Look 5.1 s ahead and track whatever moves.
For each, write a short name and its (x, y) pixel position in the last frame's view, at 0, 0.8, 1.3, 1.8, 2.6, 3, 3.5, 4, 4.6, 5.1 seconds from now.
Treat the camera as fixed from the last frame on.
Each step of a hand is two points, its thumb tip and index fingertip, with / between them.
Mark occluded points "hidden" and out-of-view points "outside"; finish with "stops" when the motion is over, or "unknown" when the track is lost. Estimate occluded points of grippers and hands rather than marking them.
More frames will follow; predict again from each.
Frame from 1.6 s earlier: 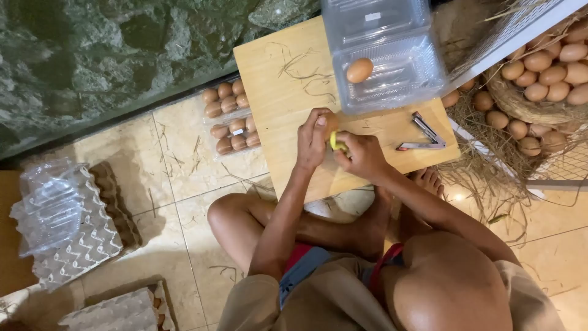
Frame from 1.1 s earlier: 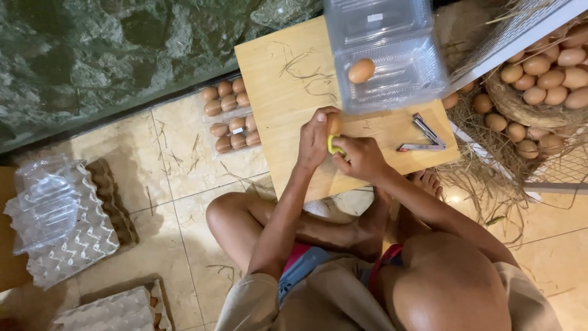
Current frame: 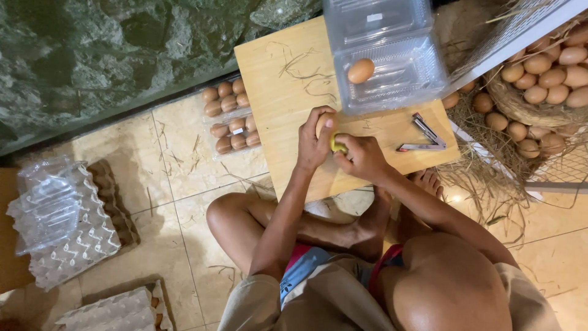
yellow sponge: (337, 144) (333, 145) (340, 139) (342, 130) (338, 138) (345, 129) (347, 127) (349, 122) (345, 133) (342, 140)
left hand: (329, 121)/(335, 111) (316, 118)/(336, 111) (323, 121)/(336, 119) (314, 118)/(336, 111) (314, 119)/(334, 109) (328, 122)/(333, 114) (314, 116)/(337, 110) (336, 127)/(336, 117) (333, 124)/(334, 118) (329, 124)/(328, 112)
right hand: (338, 149)/(334, 141) (338, 150)/(328, 142) (341, 146)/(339, 138) (343, 141)/(342, 131) (341, 146)/(337, 137) (345, 139)/(344, 127) (346, 135)/(345, 125) (348, 135)/(349, 122) (344, 139)/(342, 133) (343, 142)/(339, 140)

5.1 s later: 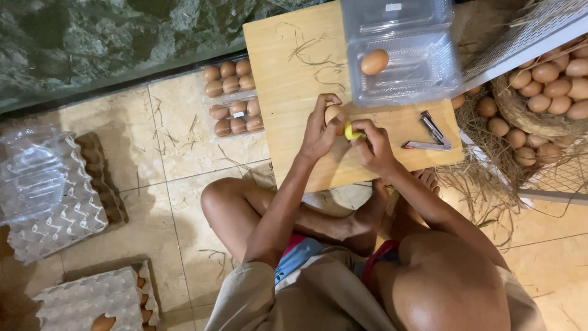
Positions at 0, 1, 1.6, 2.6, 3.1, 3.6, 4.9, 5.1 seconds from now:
yellow sponge: (352, 132) (358, 130) (406, 139) (441, 125) (475, 117) (500, 152) (315, 141) (314, 160)
brown egg: (335, 118) (334, 120) (363, 110) (352, 94) (347, 86) stops
brown egg: hidden hidden hidden hidden hidden (494, 122) (291, 150) (291, 147)
left hand: (340, 115)/(340, 103) (349, 119)/(346, 112) (387, 111)/(385, 88) (486, 91)/(484, 51) (516, 109)/(513, 75) (499, 143)/(530, 101) (285, 146)/(292, 131) (284, 145)/(292, 126)
right hand: (353, 135)/(349, 132) (360, 133)/(356, 131) (411, 146)/(407, 136) (446, 132)/(446, 116) (475, 124)/(478, 116) (491, 155)/(478, 138) (320, 152)/(315, 143) (317, 164)/(312, 160)

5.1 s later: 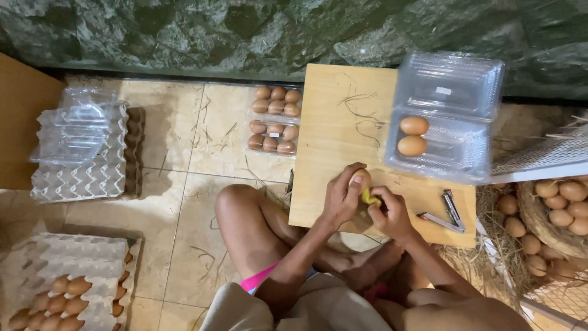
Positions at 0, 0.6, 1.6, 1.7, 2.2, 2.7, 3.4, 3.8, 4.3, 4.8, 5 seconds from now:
yellow sponge: (369, 198) (379, 184) (368, 199) (379, 187) (376, 187) (370, 197) (372, 192) (370, 194) (367, 199) (374, 193) (378, 187)
left hand: (357, 177)/(367, 164) (363, 178)/(369, 170) (359, 176)/(370, 172) (359, 176)/(370, 172) (358, 174)/(370, 170) (358, 175)/(370, 172) (358, 175)/(369, 172) (356, 173)/(369, 171) (356, 174)/(369, 172) (360, 177)/(372, 178) (358, 177)/(372, 176)
right hand: (371, 202)/(368, 197) (383, 192)/(379, 183) (369, 205)/(364, 197) (379, 195)/(376, 185) (375, 197)/(373, 185) (371, 203)/(369, 195) (371, 201)/(371, 192) (371, 201)/(370, 191) (368, 204)/(365, 196) (374, 202)/(373, 193) (378, 198)/(376, 188)

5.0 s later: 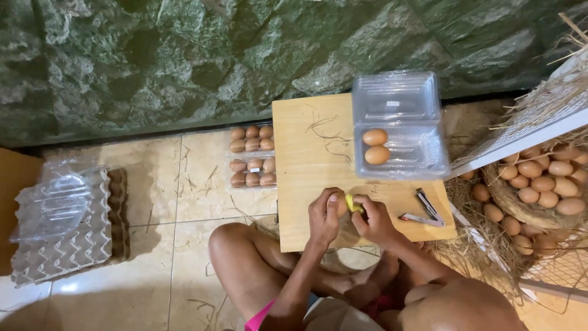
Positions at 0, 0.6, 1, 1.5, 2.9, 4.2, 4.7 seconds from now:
yellow sponge: (352, 203) (353, 202) (351, 208) (346, 214) (355, 199) stops
left hand: (331, 196)/(344, 193) (341, 200)/(342, 189) (334, 199)/(340, 193) (325, 196)/(341, 186) (346, 202)/(340, 188) (348, 205)/(346, 198) (351, 211)/(349, 199)

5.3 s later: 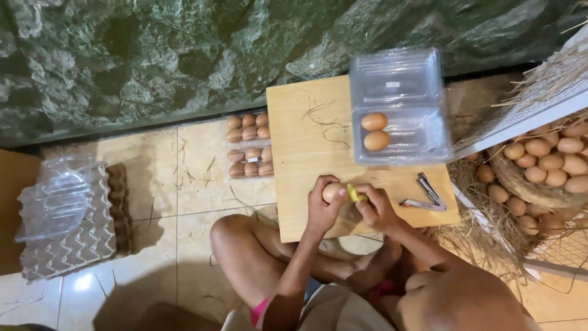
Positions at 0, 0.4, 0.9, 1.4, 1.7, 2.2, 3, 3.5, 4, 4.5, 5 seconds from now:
yellow sponge: (355, 194) (353, 189) (351, 193) (351, 193) (351, 187) (349, 195) (348, 191) (345, 201) (343, 204) (343, 199) (352, 191)
left hand: (343, 190)/(338, 181) (344, 191)/(342, 181) (344, 190)/(337, 175) (336, 185)/(340, 177) (341, 190)/(332, 179) (328, 187)/(330, 176) (336, 183)/(328, 169) (333, 184)/(332, 175) (328, 185)/(337, 173) (332, 183)/(323, 176) (339, 187)/(341, 170)
right hand: (358, 200)/(353, 196) (358, 198)/(353, 188) (352, 202)/(350, 195) (350, 200)/(348, 195) (351, 194)/(349, 185) (350, 203)/(345, 194) (346, 198)/(348, 191) (347, 208)/(344, 200) (347, 209)/(340, 201) (348, 205)/(339, 199) (353, 199)/(349, 190)

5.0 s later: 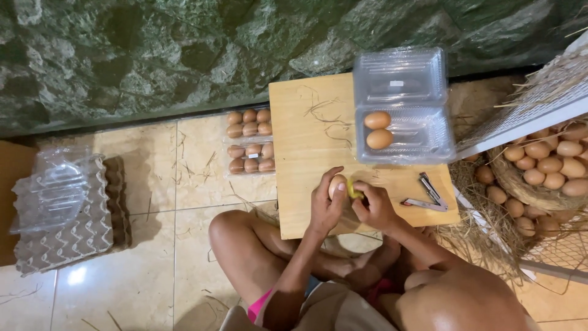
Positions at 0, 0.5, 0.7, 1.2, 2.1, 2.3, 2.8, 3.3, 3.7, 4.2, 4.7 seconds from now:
yellow sponge: (353, 189) (354, 184) (353, 184) (351, 194) (354, 187) (352, 194) (344, 200) (347, 202) (352, 189) (348, 196) (346, 202)
left hand: (340, 185)/(342, 168) (342, 185)/(344, 175) (343, 186)/(345, 178) (336, 183)/(345, 180) (352, 189)/(344, 170) (339, 183)/(342, 175) (329, 181)/(342, 168) (340, 185)/(339, 173) (333, 184)/(344, 177) (327, 182)/(341, 172) (334, 185)/(342, 178)
right hand: (354, 197)/(350, 188) (359, 193)/(353, 183) (356, 194)/(351, 182) (352, 200)/(349, 193) (356, 196)/(353, 187) (354, 199)/(349, 192) (349, 206)/(343, 197) (350, 209)/(342, 202) (356, 197)/(351, 187) (350, 202)/(346, 193) (348, 209)/(345, 201)

